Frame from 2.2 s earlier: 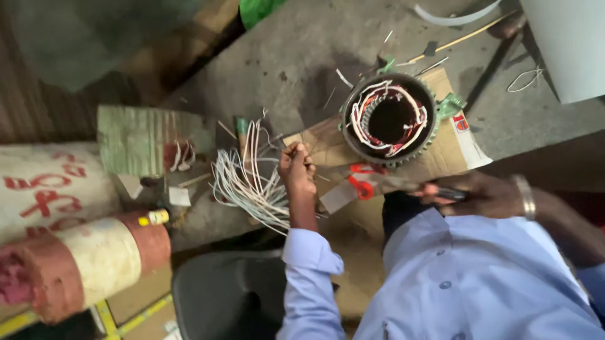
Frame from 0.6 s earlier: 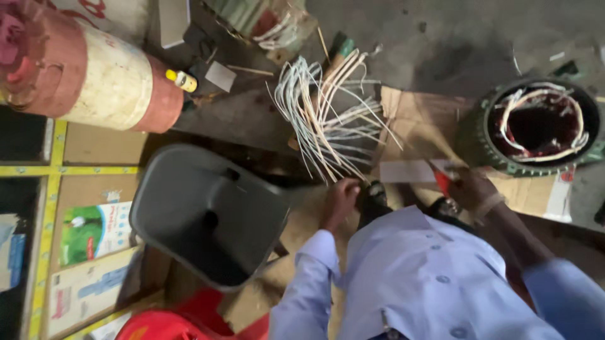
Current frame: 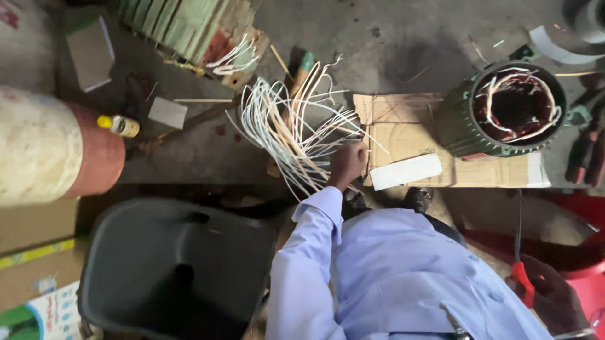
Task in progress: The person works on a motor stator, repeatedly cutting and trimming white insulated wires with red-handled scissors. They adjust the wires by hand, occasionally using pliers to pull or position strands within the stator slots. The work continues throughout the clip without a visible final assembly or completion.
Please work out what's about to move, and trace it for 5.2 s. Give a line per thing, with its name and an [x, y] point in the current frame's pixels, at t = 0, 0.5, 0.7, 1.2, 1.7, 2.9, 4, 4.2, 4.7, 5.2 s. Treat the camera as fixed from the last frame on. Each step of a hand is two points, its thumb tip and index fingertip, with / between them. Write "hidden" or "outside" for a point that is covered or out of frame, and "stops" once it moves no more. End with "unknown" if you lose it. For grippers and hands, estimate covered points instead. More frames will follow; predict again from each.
red-handled scissors: [520, 269] [548, 320] [534, 307] [512, 245] [406, 179] [377, 139] [396, 152] stops
short white insulation sleeve: hidden hidden hidden hidden [320, 119] [302, 136] [520, 165] [570, 162] [567, 132] [583, 96]
left hand: [365, 149]/[365, 147] [337, 85]/[337, 81] [340, 82]/[340, 70] [389, 142]/[390, 142] [326, 122]/[329, 119] [300, 135]/[300, 133] [465, 151]/[464, 139] [480, 132]/[478, 118] [512, 128]/[508, 120] [545, 116]/[538, 110]
right hand: [512, 283]/[516, 260] [534, 309]/[556, 291] [519, 300]/[536, 278] [504, 264]/[512, 241] [420, 195]/[411, 172] [382, 158]/[387, 135] [506, 171]/[499, 172] [559, 164]/[550, 165] [550, 140]/[552, 128] [564, 106]/[575, 89]

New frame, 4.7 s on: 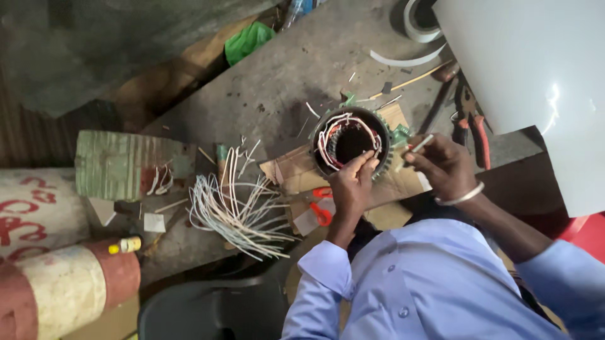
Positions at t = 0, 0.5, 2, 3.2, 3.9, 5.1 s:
short white insulation sleeve: [422, 144] [388, 128] [391, 129] hidden hidden hidden
left hand: [373, 159]/[372, 150] [380, 147]/[381, 140] [376, 150]/[378, 145] [382, 150]/[377, 142] [381, 145]/[378, 136] [310, 223]/[311, 222]
right hand: [410, 156]/[411, 143] [380, 141]/[380, 125] [387, 138]/[399, 133] [385, 154]/[385, 144] [385, 160]/[386, 151] [463, 168]/[470, 144]

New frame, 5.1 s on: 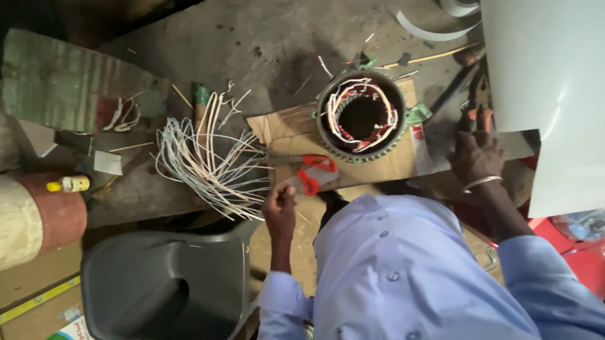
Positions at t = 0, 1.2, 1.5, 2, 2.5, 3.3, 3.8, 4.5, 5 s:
short white insulation sleeve: hidden hidden [446, 162] [370, 168] [385, 160] [407, 148] [403, 147] [399, 146] [380, 146]
left hand: [292, 188]/[292, 187] [340, 178]/[333, 166] [358, 139]/[363, 130] [367, 175]/[363, 156] [371, 161]/[364, 147] [376, 140]/[378, 133] [374, 139]/[375, 133] [374, 139]/[376, 132] [349, 141]/[356, 131]
right hand: [449, 156]/[461, 134] [431, 84]/[439, 83] [466, 164]/[466, 153] [395, 178]/[397, 170] [377, 179]/[376, 145] [396, 145]/[399, 140] [394, 147]/[396, 141] [389, 145]/[392, 139] [371, 144]/[374, 137]

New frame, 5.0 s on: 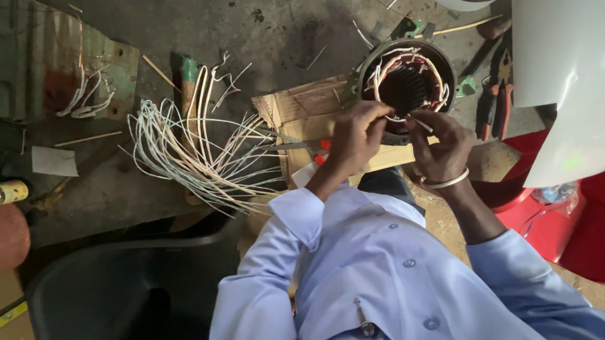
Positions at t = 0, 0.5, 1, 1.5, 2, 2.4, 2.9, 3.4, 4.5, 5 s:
red-handled scissors: [318, 149] [318, 149] [318, 149] [318, 149] [318, 149] [318, 149] [319, 152] [325, 153] [314, 169] [295, 184]
left hand: [382, 119]/[390, 108] [351, 134]/[357, 127] [352, 133]/[357, 126] [387, 127]/[395, 111] [393, 122]/[407, 106] [384, 125]/[382, 109] [280, 145]/[282, 154] [273, 174]/[279, 172] [233, 199]/[237, 201] [247, 191]/[250, 197]
right hand: [411, 122]/[414, 113] [395, 117]/[396, 110] [394, 116]/[394, 108] [409, 120]/[408, 114] [414, 119]/[412, 115] [412, 138]/[414, 132] [328, 170]/[322, 144] [333, 164]/[332, 143] [320, 160]/[307, 164] [307, 184]/[294, 179]

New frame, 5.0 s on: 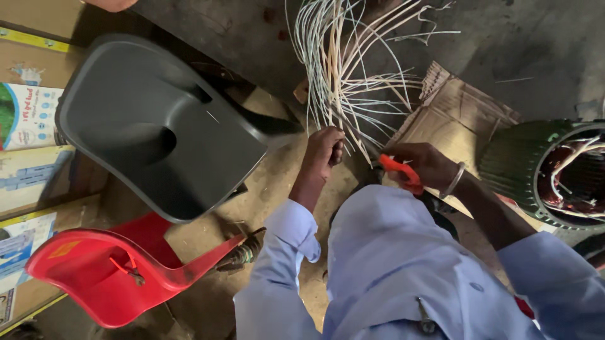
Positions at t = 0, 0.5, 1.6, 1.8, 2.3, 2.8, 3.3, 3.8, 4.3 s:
red-handled scissors: [389, 163] [439, 143] stops
short cream insulation sleeve: hidden hidden [532, 249] [539, 250] [582, 235] outside outside outside outside
left hand: [340, 131]/[338, 138] [387, 175]/[384, 176] [539, 248]/[532, 243] [547, 256]/[545, 245] [583, 239]/[591, 219] outside outside [565, 205]/[584, 201] [572, 209]/[590, 201]
right hand: [395, 172]/[386, 157] [410, 197]/[412, 174] [536, 266]/[549, 251] [539, 267]/[551, 252] [584, 249]/[584, 247] outside outside [600, 206]/[602, 206] [596, 211]/[601, 210]

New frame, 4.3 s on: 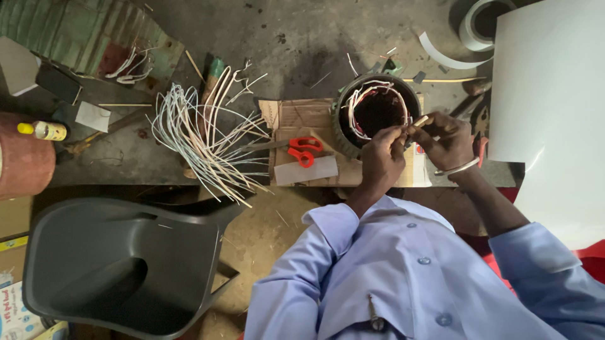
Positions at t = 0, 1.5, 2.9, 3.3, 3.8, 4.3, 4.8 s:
red-handled scissors: [298, 148] [298, 148] [513, 169] [449, 138] [456, 127] [483, 115] [503, 266]
white rectangular paper strip: [306, 170] [306, 170] [306, 170] [306, 170] [306, 170] [299, 167] [236, 108]
left hand: [400, 138]/[404, 126] [305, 153]/[290, 156] [351, 150]/[343, 140] [327, 119]/[324, 104] [351, 116]/[343, 93] [322, 199]/[322, 169] [300, 101]/[283, 72]
right hand: [411, 130]/[415, 127] [455, 166]/[457, 165] [493, 160]/[502, 151] [440, 146]/[442, 147] [433, 119]/[432, 123] [458, 125]/[472, 134] [496, 234]/[494, 246]

